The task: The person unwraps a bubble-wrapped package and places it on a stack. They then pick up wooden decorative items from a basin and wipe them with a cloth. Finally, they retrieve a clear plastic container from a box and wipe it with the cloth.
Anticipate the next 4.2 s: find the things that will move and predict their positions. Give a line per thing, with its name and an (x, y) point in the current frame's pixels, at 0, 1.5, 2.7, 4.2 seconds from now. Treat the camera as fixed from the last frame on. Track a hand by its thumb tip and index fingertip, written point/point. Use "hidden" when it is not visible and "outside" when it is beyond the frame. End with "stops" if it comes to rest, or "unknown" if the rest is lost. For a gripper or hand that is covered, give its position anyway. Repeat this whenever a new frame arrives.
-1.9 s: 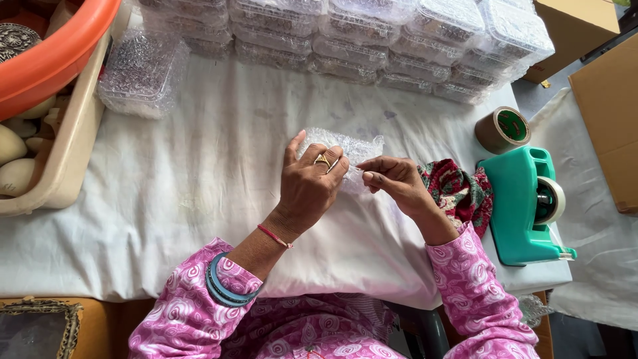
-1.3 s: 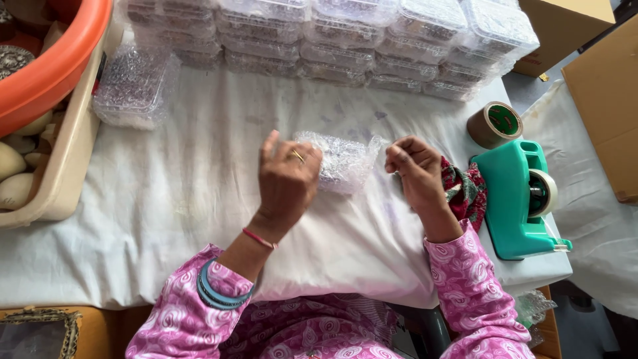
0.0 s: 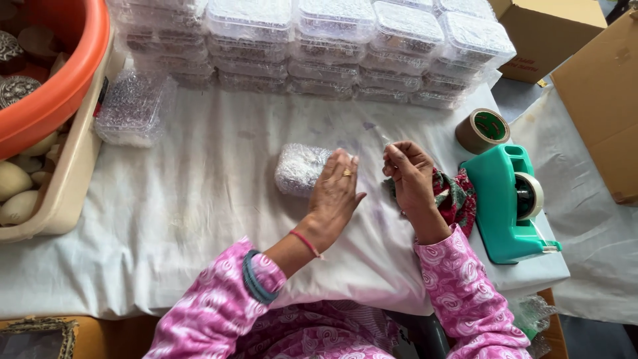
strip of clear tape: (381, 137) (337, 156) (339, 161) hidden
left hand: (365, 195)/(356, 157) (339, 184)/(338, 160) (344, 184)/(339, 165) (330, 210)/(329, 184)
right hand: (393, 149)/(390, 150) (337, 155)/(341, 155) (341, 158)/(350, 151) (408, 216)/(408, 204)

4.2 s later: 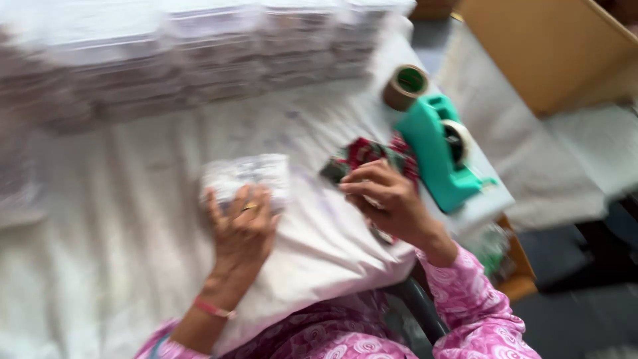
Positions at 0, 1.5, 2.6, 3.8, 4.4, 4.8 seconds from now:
bubble-wrapped plastic container: (246, 185) (254, 186) (252, 185) (267, 188) (265, 167) (259, 191)
left hand: (275, 216)/(265, 190) (261, 214)/(273, 192) (265, 215)/(276, 191) (258, 202)/(245, 178) (221, 188)/(202, 164) (237, 196)/(213, 176)
right hand: (349, 200)/(344, 188) (503, 198)/(501, 199) (276, 176)/(280, 175) (297, 154)/(301, 133) (295, 169)/(293, 133) (294, 186)/(282, 168)

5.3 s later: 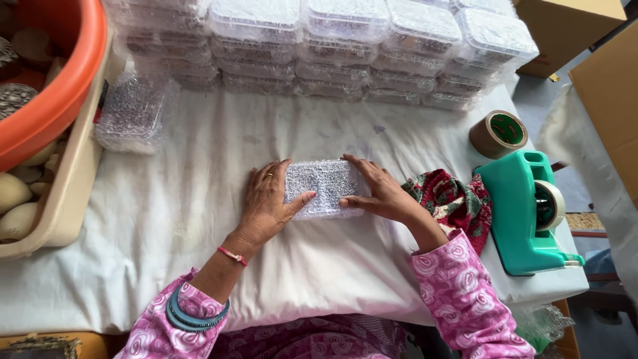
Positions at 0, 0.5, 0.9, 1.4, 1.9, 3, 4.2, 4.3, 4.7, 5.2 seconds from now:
bubble-wrapped plastic container: (325, 188) (326, 193) (328, 188) (326, 187) (327, 187) (318, 166) outside outside outside (199, 147)
left hand: (314, 194)/(286, 158) (313, 183)/(302, 154) (319, 188)/(306, 158) (319, 193)/(304, 156) (319, 193)/(308, 158) (291, 167)/(288, 164) (325, 199)/(323, 200) (324, 200)/(322, 203) (325, 200)/(322, 202) (320, 189)/(319, 188)
right hand: (342, 204)/(346, 154) (354, 195)/(349, 158) (355, 184)/(348, 162) (352, 186)/(346, 168) (353, 186)/(346, 168) (347, 202)/(369, 151) outside outside outside (229, 168)/(194, 141)

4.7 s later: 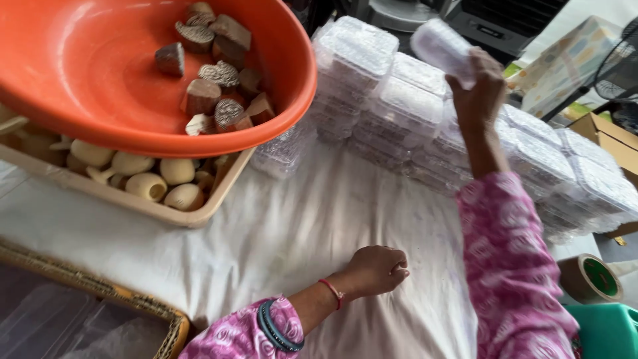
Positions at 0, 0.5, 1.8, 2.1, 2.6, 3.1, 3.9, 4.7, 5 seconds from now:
bubble-wrapped plastic container: (445, 51) (320, 190) (247, 209) (254, 205) (247, 198) stops
left hand: (405, 273)/(397, 273) (400, 260)/(395, 258) (404, 268)/(404, 255) (406, 264)/(406, 262) (404, 263)/(402, 256) (407, 286)/(407, 270) (344, 85)/(337, 63) unknown
right hand: (448, 77)/(474, 49) (347, 215)/(335, 184) (277, 232)/(257, 211) (281, 226)/(262, 216) (348, 231)/(341, 218) (412, 237)/(407, 230) (396, 234)/(393, 227) (402, 247)/(399, 240) (403, 248)/(399, 241)

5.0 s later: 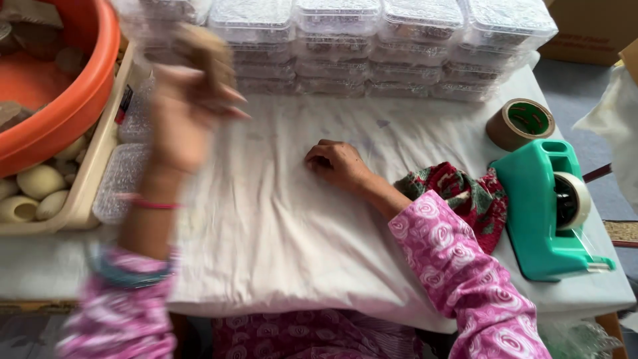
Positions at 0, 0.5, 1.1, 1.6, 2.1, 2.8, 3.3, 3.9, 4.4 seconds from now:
carved wooden printing block: (207, 62) (318, 150) (335, 157) (327, 159) (328, 162) (328, 158) (332, 151) stops
red and green patterned cloth: (461, 199) (461, 199) (429, 189) (371, 182) (377, 183) (374, 179) (375, 182) (376, 176) (372, 175)
left hand: (154, 66)/(204, 71) (305, 128)/(325, 141) (341, 177)/(333, 126) (337, 179)/(328, 114) (332, 170)/(329, 113) (334, 164)/(328, 112) (326, 162)/(327, 111) (334, 167)/(322, 110) (333, 163)/(323, 108)
right hand: (312, 167)/(307, 162) (407, 173)/(407, 149) (420, 171)/(425, 164) (332, 172)/(329, 160) (345, 173)/(336, 162) (340, 169)/(335, 158) (337, 173)/(331, 165) (352, 157)/(343, 145) (345, 159)/(338, 148)

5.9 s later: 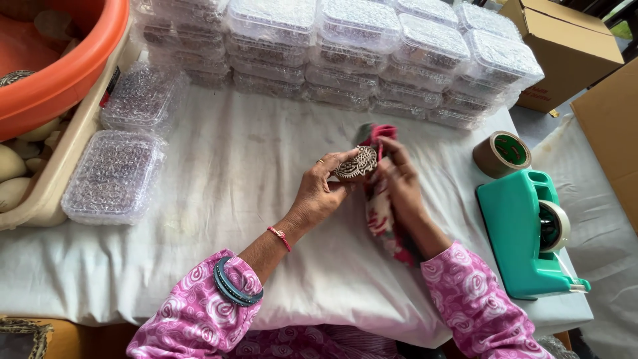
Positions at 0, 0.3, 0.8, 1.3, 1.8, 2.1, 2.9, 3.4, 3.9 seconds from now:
carved wooden printing block: (355, 164) (350, 166) (345, 161) (325, 163) (335, 174) (334, 171) (322, 161) (351, 155) (336, 153)
red and green patterned cloth: (384, 194) (381, 190) (381, 193) (372, 205) (378, 200) (375, 201) (372, 198) (381, 192) (375, 197)
left hand: (350, 184)/(356, 147) (340, 178)/(329, 140) (334, 158)/(346, 145) (320, 151)/(330, 137) (333, 155)/(347, 161) (331, 153)/(341, 151) (311, 145)/(325, 148) (346, 168)/(339, 157) (351, 174)/(326, 129)
right hand: (381, 162)/(382, 139) (353, 186)/(376, 155) (369, 176)/(379, 169) (349, 191)/(345, 180) (364, 175)/(364, 165) (357, 181)/(354, 170) (354, 183)/(354, 166) (369, 168)/(376, 144) (359, 184)/(360, 163)

